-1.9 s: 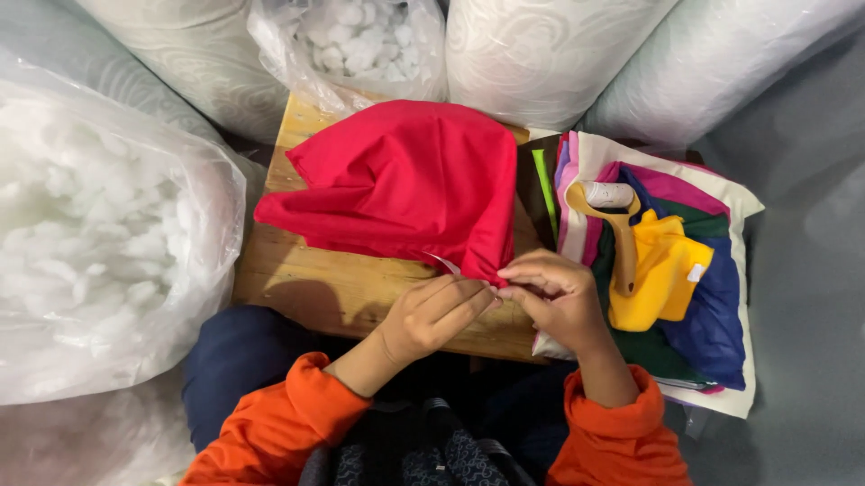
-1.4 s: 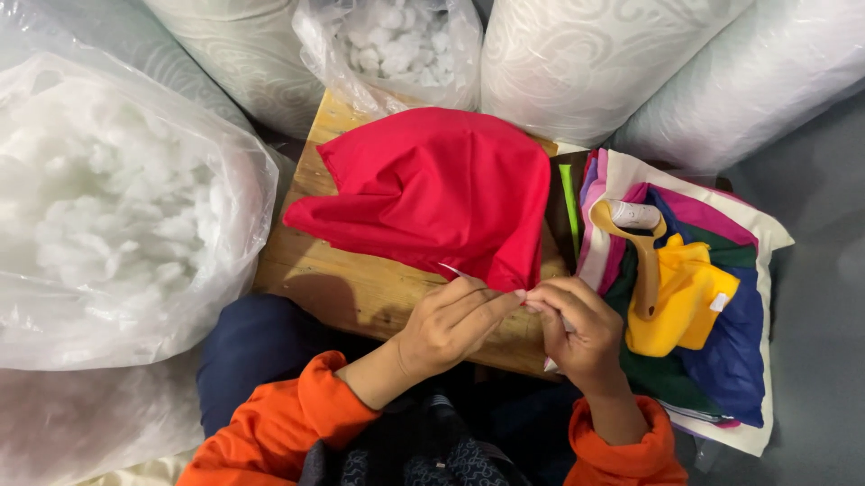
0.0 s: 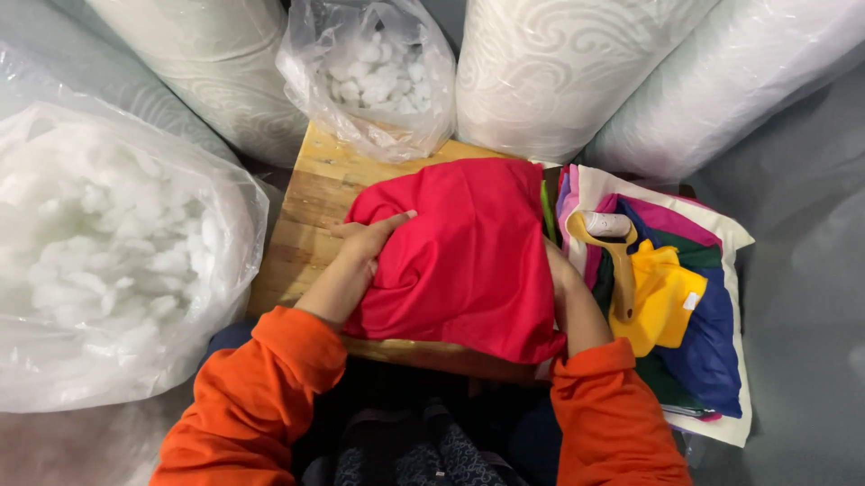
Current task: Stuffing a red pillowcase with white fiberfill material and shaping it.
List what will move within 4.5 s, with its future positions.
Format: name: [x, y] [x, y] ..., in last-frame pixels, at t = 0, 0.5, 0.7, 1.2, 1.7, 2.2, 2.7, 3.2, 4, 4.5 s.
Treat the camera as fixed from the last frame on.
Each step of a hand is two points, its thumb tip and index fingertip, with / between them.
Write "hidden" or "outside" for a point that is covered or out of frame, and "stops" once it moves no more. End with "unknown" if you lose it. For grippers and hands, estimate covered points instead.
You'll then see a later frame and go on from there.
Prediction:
red stuffed pillow: [457, 257] [466, 245] [478, 247] [465, 260] [480, 221] [485, 247] [484, 237] [485, 243] [473, 250] [512, 233]
left hand: [430, 208]/[378, 221] [439, 204]/[411, 188] [456, 222]/[436, 218] [437, 254]/[414, 237] [424, 216]/[387, 181] [443, 280]/[429, 228] [392, 239]/[380, 152] [431, 243]/[397, 177] [402, 207]/[381, 175] [371, 223]/[392, 213]
right hand: [556, 224]/[531, 231] [554, 230]/[560, 227] [619, 222]/[589, 230] [507, 273]/[525, 228] [556, 242]/[578, 208] [545, 265]/[557, 231] [547, 279]/[568, 224] [566, 268]/[594, 237] [598, 238]/[624, 226] [730, 264]/[744, 300]

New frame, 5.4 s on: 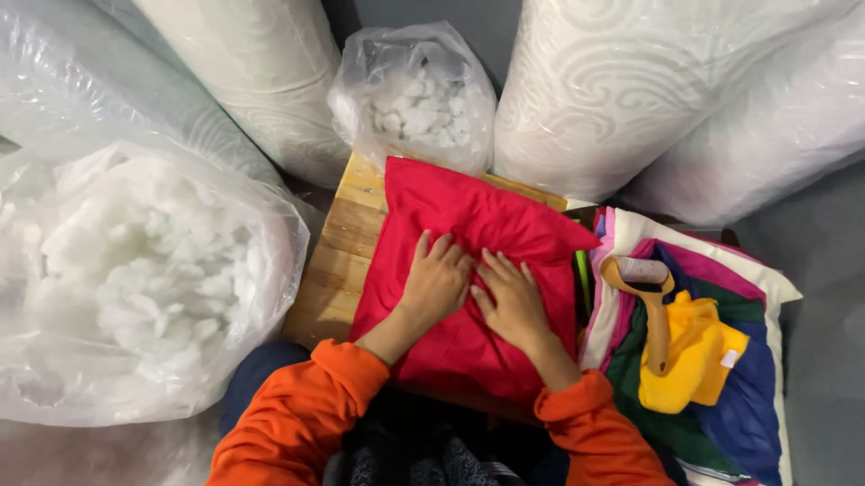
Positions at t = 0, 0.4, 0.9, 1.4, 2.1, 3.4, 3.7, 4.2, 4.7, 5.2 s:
red stuffed pillow: [469, 283] [476, 280] [483, 274] [492, 276] [484, 272] [478, 283] [479, 283] [481, 281] [484, 288] [488, 280]
left hand: [466, 279]/[468, 262] [457, 253]/[441, 213] [438, 229]/[422, 219] [425, 193]/[419, 193] [481, 247]/[442, 228] [474, 288]/[482, 258] [474, 298]/[473, 254] [484, 296]/[498, 255] [434, 216]/[403, 212] [454, 222]/[436, 194]
right hand: [472, 290]/[474, 266] [508, 270]/[525, 236] [533, 258]/[566, 245] [589, 249]/[602, 244] [511, 289]/[558, 266] [472, 305]/[475, 284] [490, 292]/[503, 257] [490, 285]/[503, 247] [564, 255]/[593, 255] [545, 275]/[584, 234]

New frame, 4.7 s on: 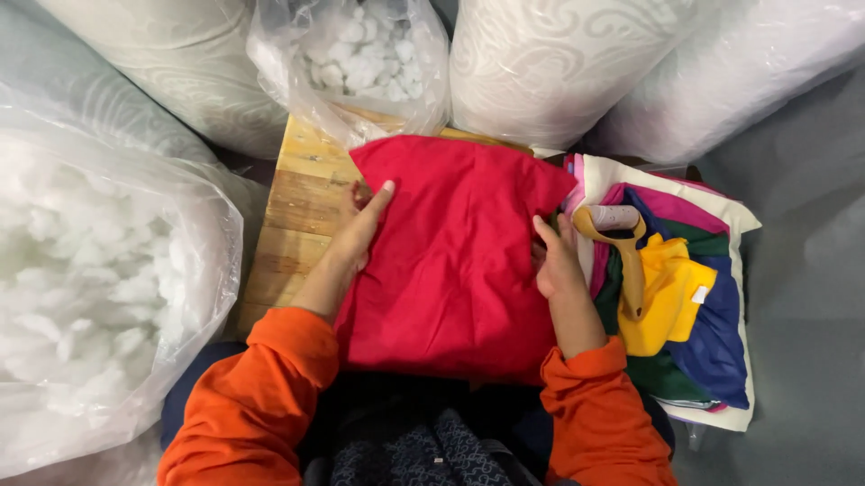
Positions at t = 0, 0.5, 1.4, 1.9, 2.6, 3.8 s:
red stuffed pillow: [454, 257] [457, 249] [460, 190] [442, 242] [458, 269] [448, 267]
lint roller with tan handle: [623, 244] [623, 244] [623, 244] [623, 244] [623, 244] [616, 228]
left hand: [392, 184]/[358, 183] [413, 188]/[390, 158] [361, 191]/[376, 188] [497, 311]/[516, 366] [459, 282]/[470, 230] [378, 253]/[343, 202]
right hand: [535, 213]/[563, 209] [517, 237]/[555, 188] [667, 217]/[761, 185] [514, 260]/[550, 203] [453, 284]/[455, 254] [626, 251]/[636, 222]

